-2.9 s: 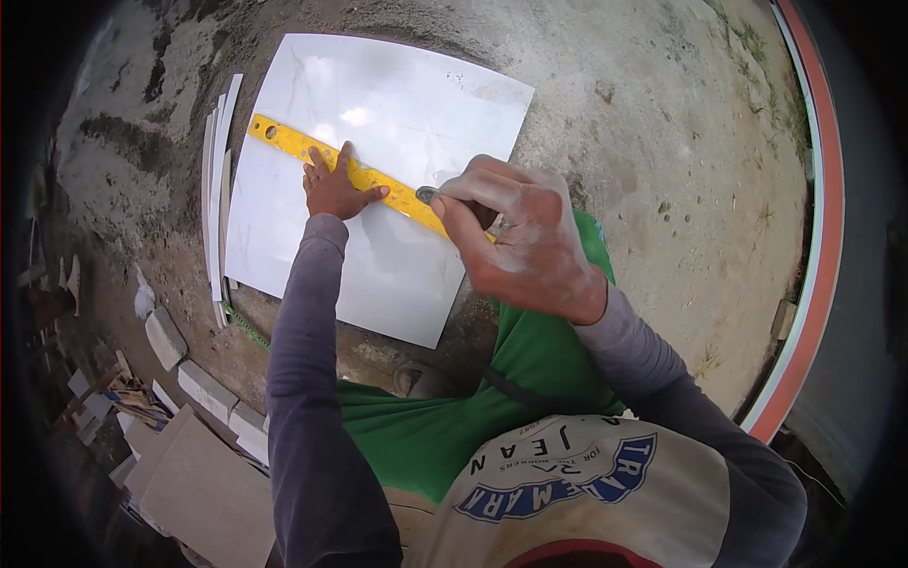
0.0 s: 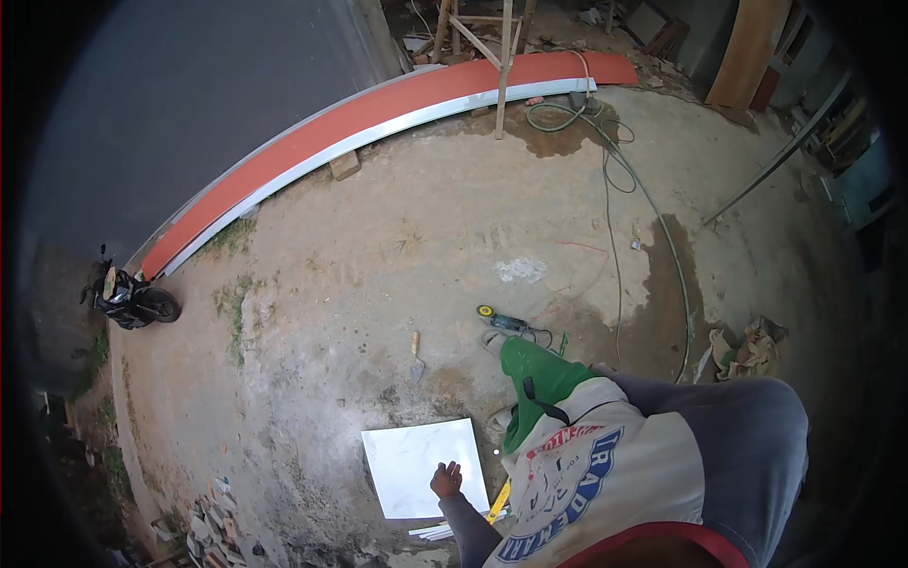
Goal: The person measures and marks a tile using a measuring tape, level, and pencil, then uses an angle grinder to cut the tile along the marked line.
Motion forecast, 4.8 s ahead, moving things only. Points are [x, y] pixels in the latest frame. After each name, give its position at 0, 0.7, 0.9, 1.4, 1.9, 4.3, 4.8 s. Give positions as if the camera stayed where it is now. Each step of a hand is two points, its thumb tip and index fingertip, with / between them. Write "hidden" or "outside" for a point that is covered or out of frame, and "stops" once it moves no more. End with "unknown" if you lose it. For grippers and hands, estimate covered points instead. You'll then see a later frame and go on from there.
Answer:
left hand: [453, 466]/[454, 465] [510, 441]/[505, 448] [434, 381]/[435, 390] [456, 213]/[453, 217] [482, 133]/[483, 135] [676, 49]/[679, 53] [673, 46]/[677, 50]
right hand: [590, 384]/[594, 383] [608, 203]/[609, 207] [576, 181]/[573, 187] [636, 284]/[636, 282] [634, 154]/[631, 159] [705, 65]/[706, 65] [704, 78]/[705, 80]

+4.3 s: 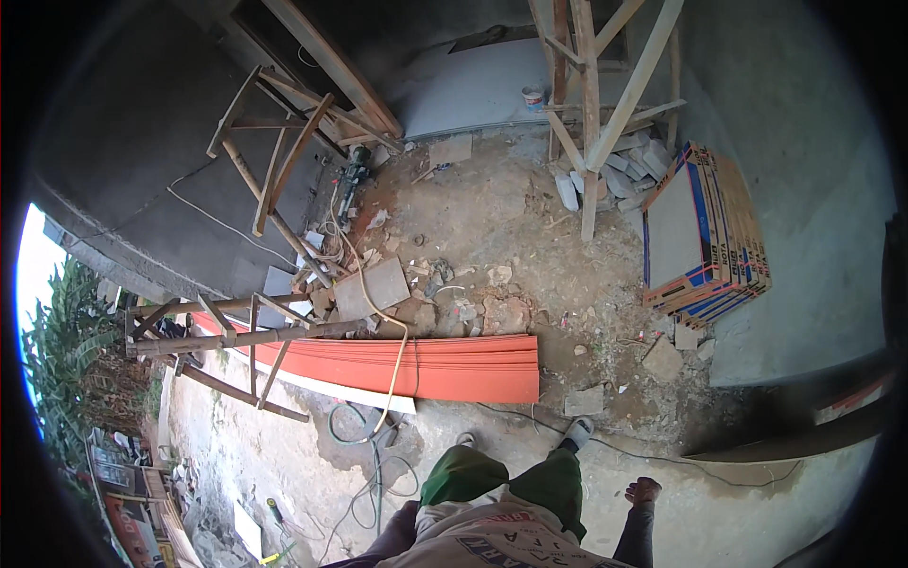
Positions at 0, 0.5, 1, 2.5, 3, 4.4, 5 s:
teal angle grinder with yellow disc: [275, 511] [275, 511] [275, 511] [275, 511] [275, 511] [275, 511] [300, 502]
left hand: [427, 497]/[429, 505] [459, 480]/[462, 489] [462, 558]/[463, 555] [372, 534]/[378, 537] [274, 530]/[280, 528] [249, 499]/[251, 496] [299, 507]/[306, 505]
right hand: [643, 478]/[643, 483] [598, 504]/[597, 506] [594, 500]/[599, 498] [301, 455]/[305, 455] [282, 447]/[286, 447] [225, 443]/[228, 440] [228, 461]/[229, 458]

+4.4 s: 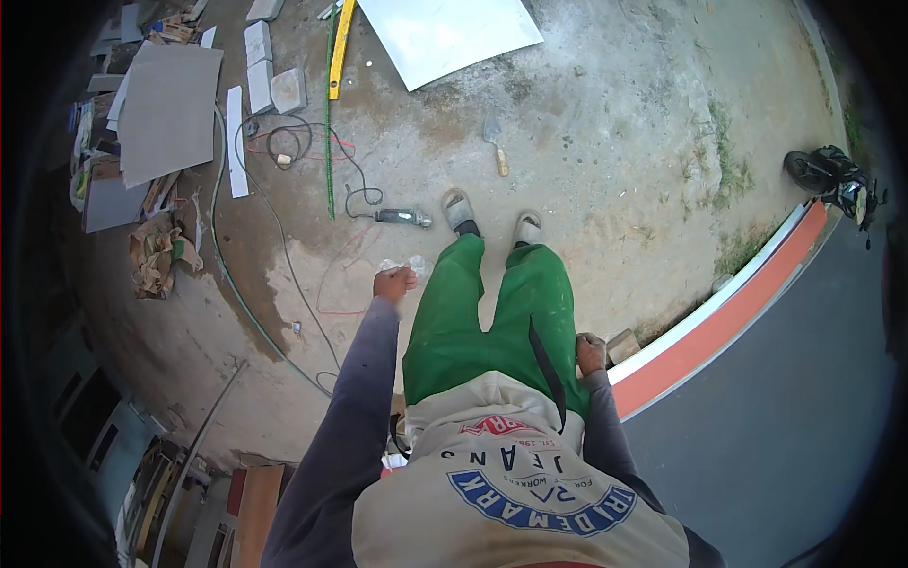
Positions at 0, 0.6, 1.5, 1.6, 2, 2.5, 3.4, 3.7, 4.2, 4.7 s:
yellow spirit level: [340, 43] [340, 43] [340, 43] [340, 43] [340, 43] [340, 43] [340, 43] [340, 43] [355, 28] [352, 23]
green measuring tape: [329, 114] [329, 114] [329, 114] [329, 114] [329, 114] [329, 114] [359, 115] [344, 126] [327, 75] [331, 58]
teal angle grinder with yellow disc: [402, 217] [409, 216] [507, 187] [544, 156] [552, 60] [471, 32] [526, 34] [515, 36] [530, 38] [526, 45]
left hand: [411, 263]/[415, 270] [405, 204]/[400, 223] [547, 232]/[546, 207] [589, 165]/[582, 137] [571, 92]/[555, 97] [464, 68]/[484, 73] [385, 89]/[373, 91] [359, 102]/[354, 104] [363, 77]/[354, 73] [350, 58]/[344, 61]
right hand: [574, 336]/[573, 335] [587, 215]/[599, 209] [548, 259]/[539, 235] [560, 229]/[554, 213] [548, 133]/[552, 128] [463, 71]/[465, 68] [528, 62]/[534, 62] [512, 66]/[522, 61] [522, 66]/[530, 65] [521, 73]/[527, 72]

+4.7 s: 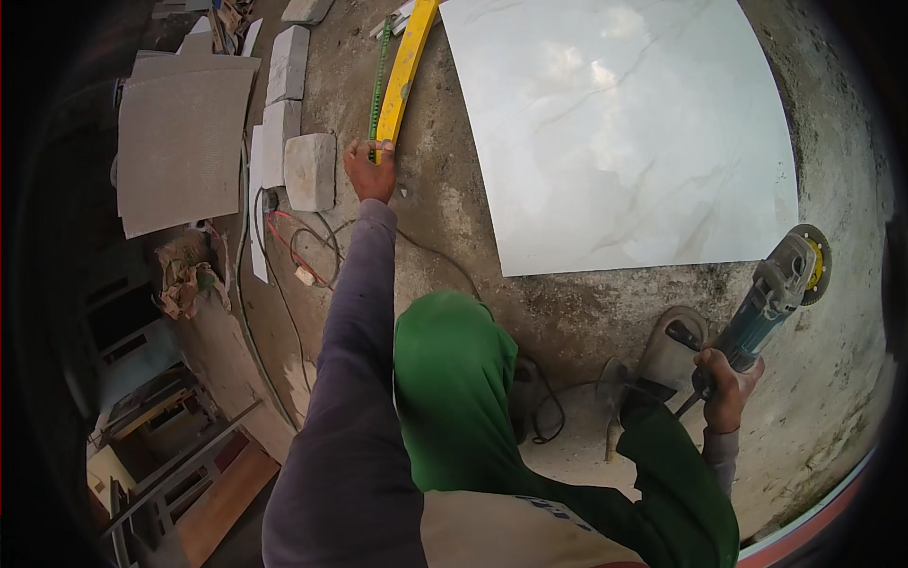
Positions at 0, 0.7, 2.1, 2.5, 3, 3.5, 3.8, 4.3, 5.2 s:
yellow spirit level: [409, 62] [416, 86] [194, 431] [353, 386] [346, 356] [433, 478] stops
green measuring tape: [375, 121] [407, 87] [243, 438] [357, 394] [347, 345] [441, 470] stops
teal angle grinder with yellow disc: [762, 310] [755, 305] [675, 250] [692, 243] [699, 240] [707, 212] [728, 241] [746, 256] [705, 208]
left hand: [387, 145]/[377, 148] [410, 99]/[400, 100] [161, 405]/[161, 406] [357, 396]/[360, 400] [373, 350]/[380, 351] outside outside/[794, 488] [738, 240]/[741, 253] [680, 193]/[702, 206]
right hand: [711, 354]/[722, 342] [708, 348]/[721, 341] [655, 285]/[659, 288] [661, 297]/[666, 298] [668, 299]/[680, 289] [688, 295]/[713, 262] [700, 322]/[721, 295] [703, 321]/[702, 302] [677, 282]/[694, 258]

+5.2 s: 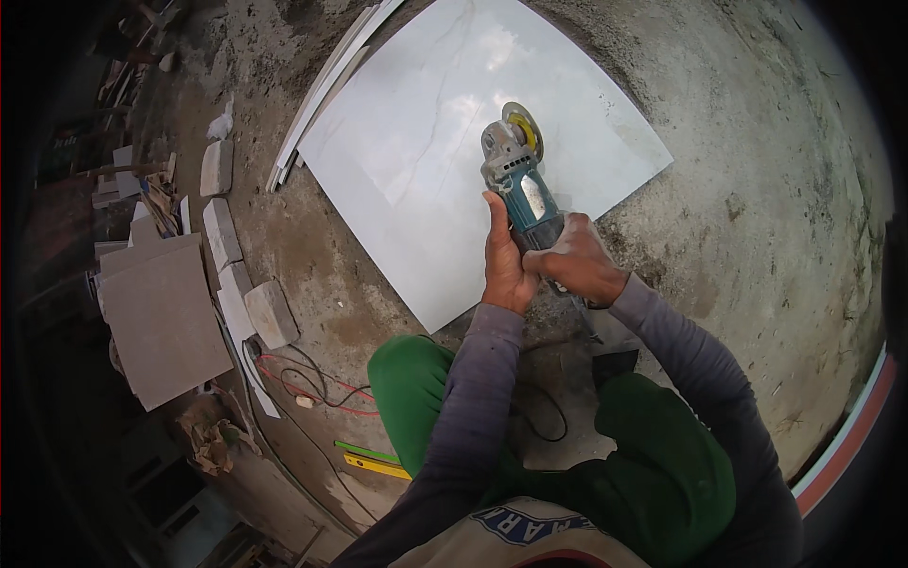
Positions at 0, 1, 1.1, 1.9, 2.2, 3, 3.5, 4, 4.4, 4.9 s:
teal angle grinder with yellow disc: [522, 187] [412, 47] [413, 46] [414, 46] [415, 47] [411, 46] [407, 42] [408, 43] [415, 48] [422, 54]
left hand: [484, 194]/[526, 187] [418, 63]/[431, 69] [418, 64]/[430, 69] [418, 62]/[429, 71] [417, 62]/[429, 71] [414, 61]/[425, 70] [409, 57]/[419, 67] [411, 59]/[423, 68] [418, 64]/[431, 72] [425, 71]/[439, 80]
right hand: [526, 258]/[553, 229] [423, 82]/[443, 76] [423, 81]/[443, 76] [420, 78]/[442, 75] [421, 77]/[443, 73] [416, 77]/[437, 74] [410, 71]/[431, 68] [414, 75]/[434, 70] [422, 79]/[444, 75] [429, 88]/[451, 84]

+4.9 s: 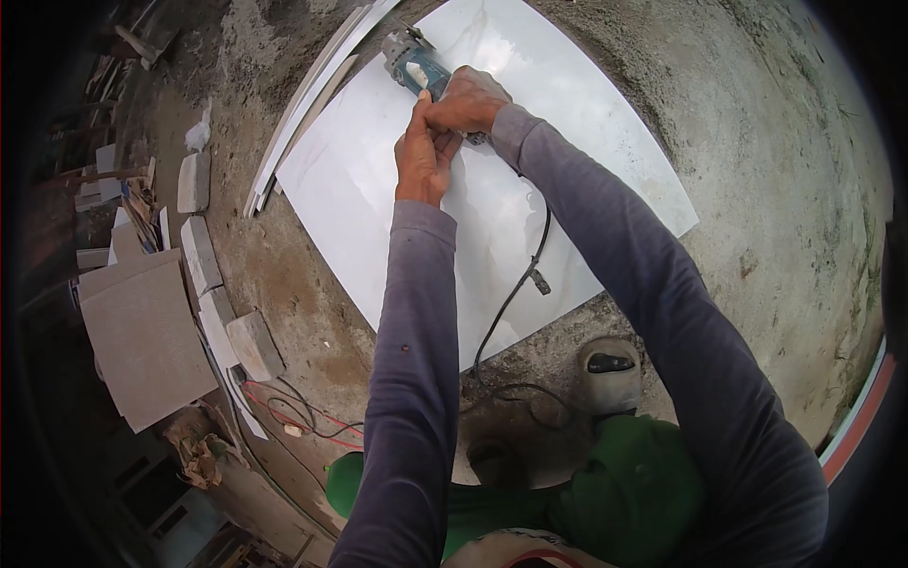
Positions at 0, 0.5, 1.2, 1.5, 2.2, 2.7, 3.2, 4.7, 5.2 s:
teal angle grinder with yellow disc: [421, 71] [428, 78] [438, 84] [442, 89] [453, 103] [462, 110] [475, 123] [502, 153] [508, 161]
left hand: [424, 94]/[440, 102] [431, 102]/[447, 109] [440, 111]/[456, 118] [444, 115]/[460, 122] [459, 130]/[473, 137] [467, 139]/[482, 146] [481, 151]/[496, 159] [508, 184]/[522, 185] [515, 192]/[528, 194]
right hand: [428, 114]/[453, 108] [437, 119]/[463, 118] [446, 129]/[474, 125] [450, 134]/[478, 130] [463, 148]/[492, 148] [473, 157]/[501, 157] [490, 170]/[514, 172] [516, 205]/[543, 206] [523, 211]/[549, 213]

